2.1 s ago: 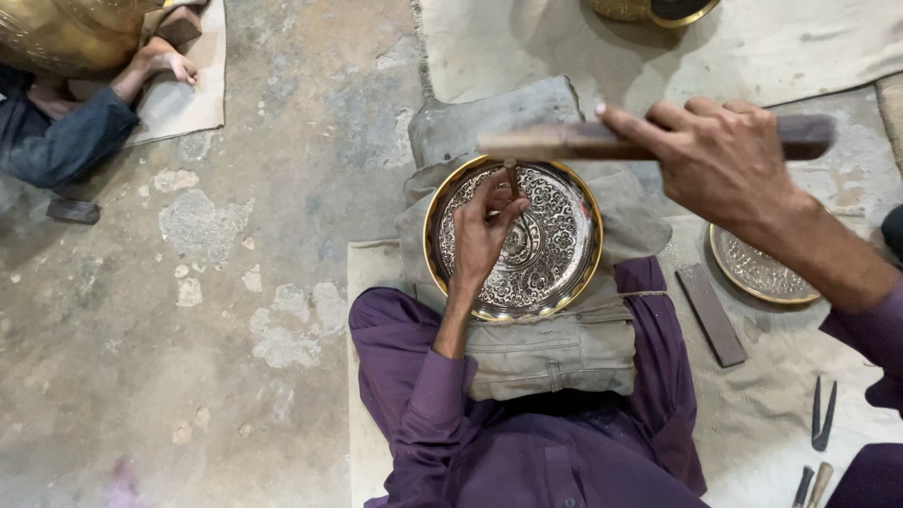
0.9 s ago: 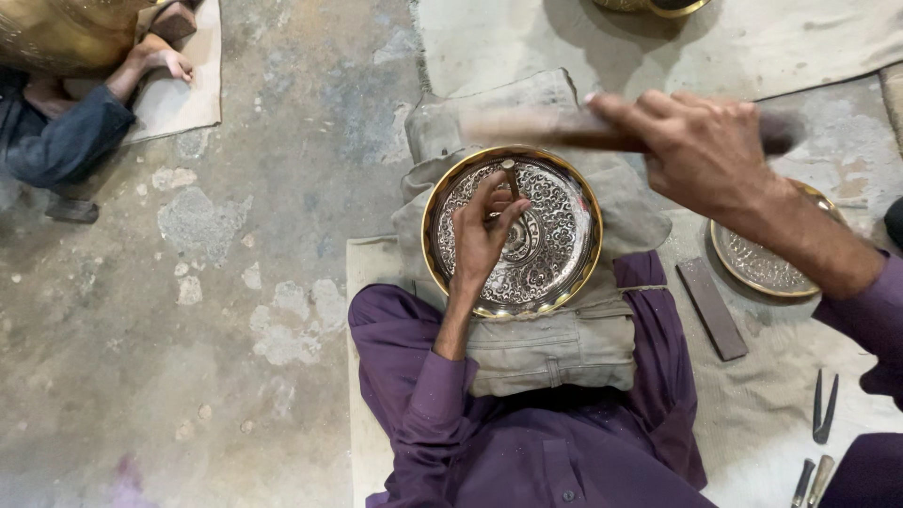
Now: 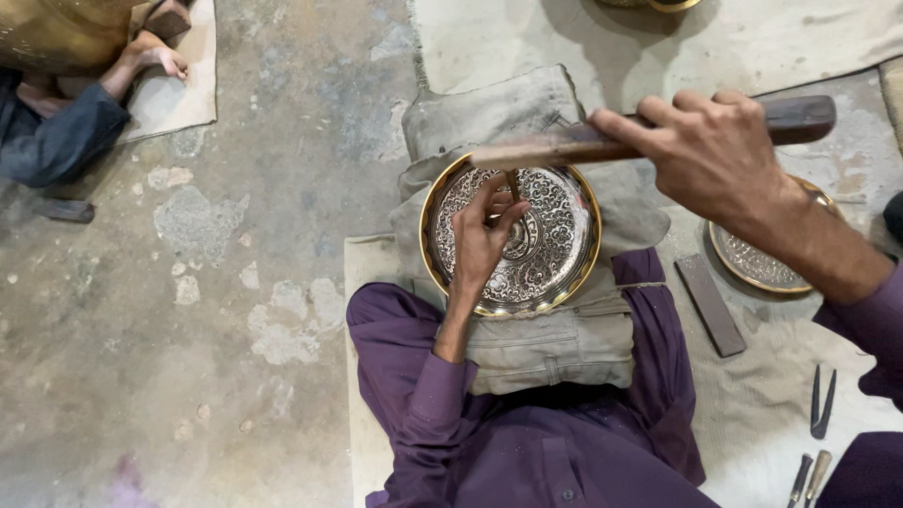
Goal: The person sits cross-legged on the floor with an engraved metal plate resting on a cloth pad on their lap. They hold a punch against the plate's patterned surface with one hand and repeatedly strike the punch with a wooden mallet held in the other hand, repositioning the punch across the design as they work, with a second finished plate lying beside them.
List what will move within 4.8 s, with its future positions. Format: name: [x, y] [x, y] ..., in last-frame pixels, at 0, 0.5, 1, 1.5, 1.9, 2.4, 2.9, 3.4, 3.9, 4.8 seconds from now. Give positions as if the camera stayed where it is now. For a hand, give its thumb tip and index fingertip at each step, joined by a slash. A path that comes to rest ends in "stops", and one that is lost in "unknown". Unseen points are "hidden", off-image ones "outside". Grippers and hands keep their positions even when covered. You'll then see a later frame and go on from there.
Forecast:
long wooden mallet stick: [652, 138] [649, 140] [642, 139] [641, 143] [649, 156] [652, 163] [656, 164] [653, 168] [650, 172] [637, 143]
small metal punch: [514, 186] [515, 186] [513, 189] [515, 191] [518, 196] [520, 200] [524, 201] [526, 203] [528, 207] [533, 209]
left hand: [527, 201]/[515, 173] [527, 201]/[517, 174] [526, 203]/[520, 178] [530, 209]/[519, 182] [529, 211]/[520, 184] [530, 215]/[521, 188] [532, 218]/[524, 189] [533, 221]/[525, 191] [532, 224]/[525, 194] [534, 230]/[531, 201]
right hand: [648, 137]/[606, 113] [653, 140]/[610, 109] [651, 141]/[611, 113] [651, 144]/[615, 114] [656, 158]/[619, 118] [658, 165]/[622, 129] [648, 162]/[620, 149] [651, 173]/[627, 154] [659, 179]/[630, 151] [657, 183]/[649, 152]

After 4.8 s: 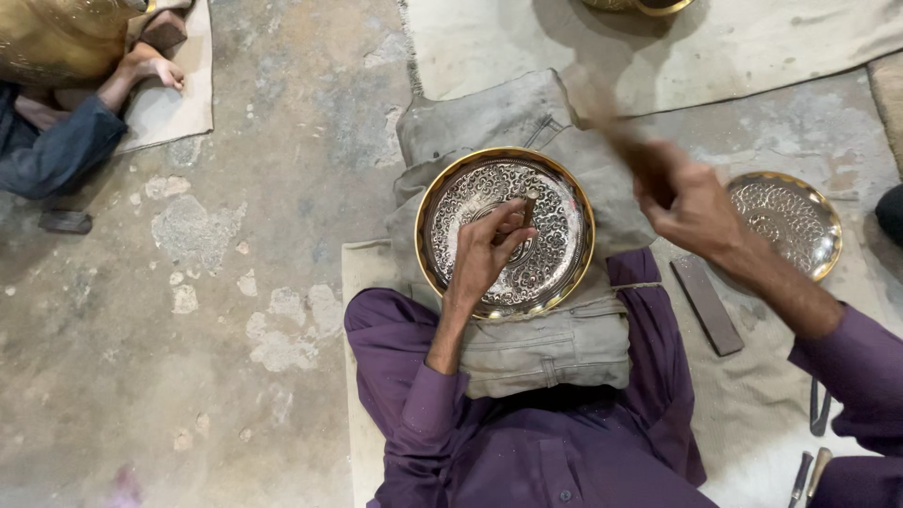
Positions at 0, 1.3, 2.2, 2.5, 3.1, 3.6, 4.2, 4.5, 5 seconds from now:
long wooden mallet stick: [629, 144] [644, 207] [676, 177] [645, 224] [663, 229] [686, 242] [587, 206] [562, 135] [618, 233]
small metal punch: [528, 212] [539, 225] [543, 227] [545, 230] [550, 231] [554, 236] [427, 230] [438, 225] [475, 175]
left hand: [530, 232]/[526, 203] [535, 240]/[538, 210] [537, 247]/[544, 217] [540, 250]/[547, 219] [540, 255]/[554, 223] [540, 257]/[556, 230] [444, 246]/[430, 220] [454, 241]/[441, 213] [487, 195]/[475, 161]
right hand: [650, 184]/[642, 153] [665, 215]/[647, 182] [662, 214]/[661, 198] [661, 226]/[655, 205] [661, 233]/[661, 214] [661, 250]/[665, 222] [584, 257]/[600, 219] [575, 185]/[587, 152] [562, 281]/[577, 272]

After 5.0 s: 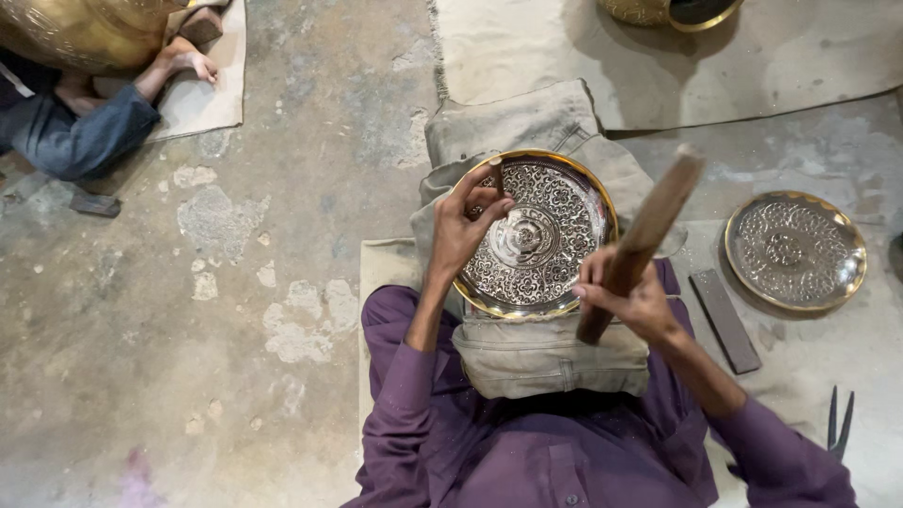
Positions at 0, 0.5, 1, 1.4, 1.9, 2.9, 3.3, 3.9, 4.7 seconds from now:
long wooden mallet stick: [639, 243] [649, 145] [626, 136] [645, 165] [642, 160] [624, 150] [621, 154] [639, 163] [633, 134]
small metal punch: [498, 179] [515, 174] [518, 176] [517, 180] [515, 180] [518, 178] [518, 179] [518, 184] [517, 186]
left hand: [509, 199]/[499, 165] [519, 198]/[514, 162] [519, 200]/[518, 164] [521, 201]/[516, 165] [520, 199]/[515, 165] [518, 202]/[518, 168] [519, 205]/[515, 169] [518, 207]/[518, 173] [518, 211]/[518, 176]
right hand: [581, 288]/[596, 279] [643, 241]/[662, 178] [657, 189]/[661, 129] [662, 179]/[636, 133] [657, 175]/[628, 129] [651, 167]/[631, 120] [655, 170]/[626, 134] [652, 168]/[627, 139] [647, 169]/[635, 133]

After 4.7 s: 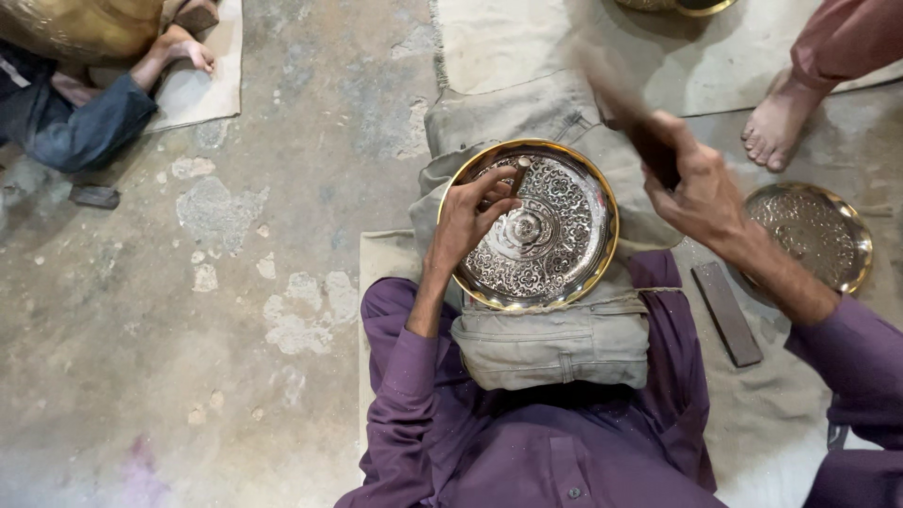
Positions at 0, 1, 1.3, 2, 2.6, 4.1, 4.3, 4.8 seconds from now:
long wooden mallet stick: [638, 124] [632, 117] [630, 153] [625, 121] [631, 170] [631, 170] [612, 139] [609, 142]
small metal punch: [518, 178] [519, 183] [517, 184] [511, 187] [511, 192] [503, 200] stops
left hand: [519, 203]/[519, 167] [518, 208]/[516, 173] [516, 206]/[517, 172] [514, 209]/[510, 177] [515, 209]/[511, 176] [512, 217]/[503, 186] [510, 217]/[506, 185] [509, 222]/[501, 192]
right hand: [651, 160]/[640, 122] [655, 165]/[642, 129] [654, 171]/[635, 143] [648, 169]/[635, 128] [651, 165]/[624, 135] stops

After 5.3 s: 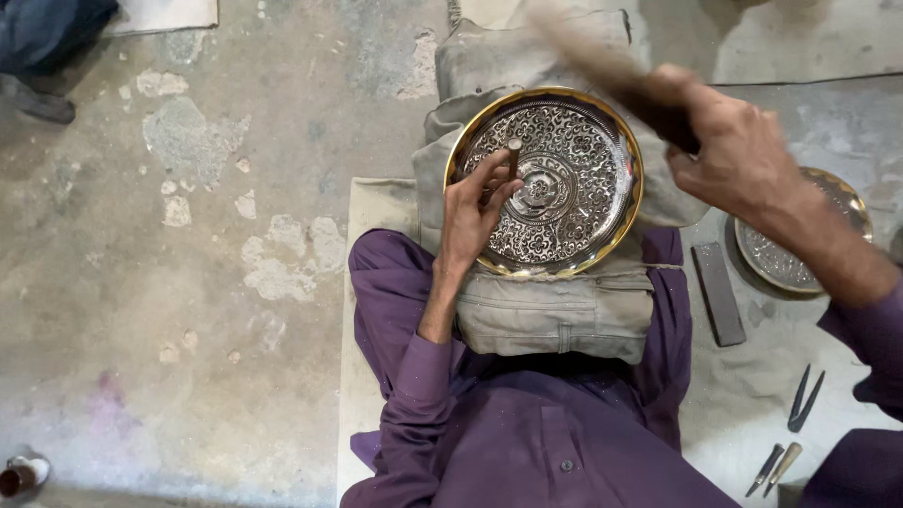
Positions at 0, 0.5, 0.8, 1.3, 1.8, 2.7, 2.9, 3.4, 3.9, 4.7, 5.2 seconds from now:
long wooden mallet stick: [632, 90] [629, 91] [664, 120] [660, 117] [648, 113] [581, 124] [622, 128] [698, 213] [718, 117] [687, 118] [668, 114]
small metal punch: [514, 161] [512, 163] [510, 168] [507, 170] [496, 176] [485, 183] [470, 178] [546, 150] [554, 147] stops
left hand: [517, 185]/[510, 150] [515, 184]/[506, 151] [520, 186]/[506, 156] [517, 185]/[503, 158] [509, 186]/[492, 159] [504, 192]/[488, 177] [490, 185]/[479, 170] [558, 171]/[550, 133] [563, 167]/[558, 131] [564, 164]/[557, 133] [568, 162]/[567, 134]
right hand: [681, 127]/[653, 84] [682, 120]/[649, 85] [672, 115]/[639, 92] [663, 113]/[627, 91] [635, 114]/[603, 88] [618, 125]/[569, 94] [635, 136]/[613, 100] [592, 282]/[607, 263] [706, 201]/[742, 138] [703, 131]/[679, 88] [703, 149]/[687, 95]

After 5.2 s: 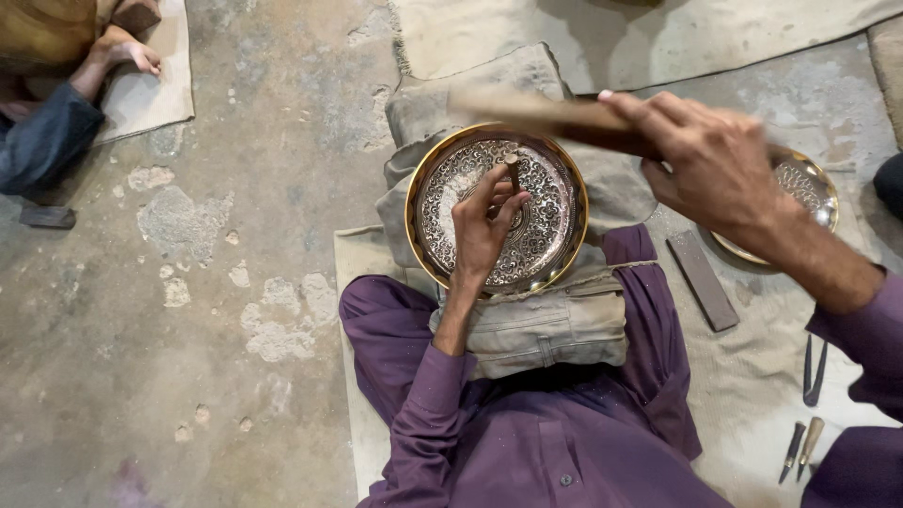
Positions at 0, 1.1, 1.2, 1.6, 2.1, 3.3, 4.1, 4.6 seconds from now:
long wooden mallet stick: [604, 124] [651, 155] [626, 139] [656, 161] [660, 169] [640, 194] [642, 209] [635, 217]
small metal punch: [514, 175] [526, 181] [525, 179] [529, 183] [535, 186] [545, 195] [555, 203] [558, 207]
left hand: [526, 183]/[519, 158] [531, 191]/[529, 162] [533, 193]/[529, 163] [532, 197]/[532, 166] [536, 202]/[538, 173] [536, 214]/[546, 180] [542, 223]/[557, 191] [540, 225]/[559, 197]
right hand: [644, 149]/[616, 105] [657, 160]/[633, 118] [659, 164]/[637, 121] [667, 168]/[645, 129] [669, 174]/[652, 137] [666, 204]/[659, 170] [658, 222]/[661, 196] [650, 237]/[656, 207]

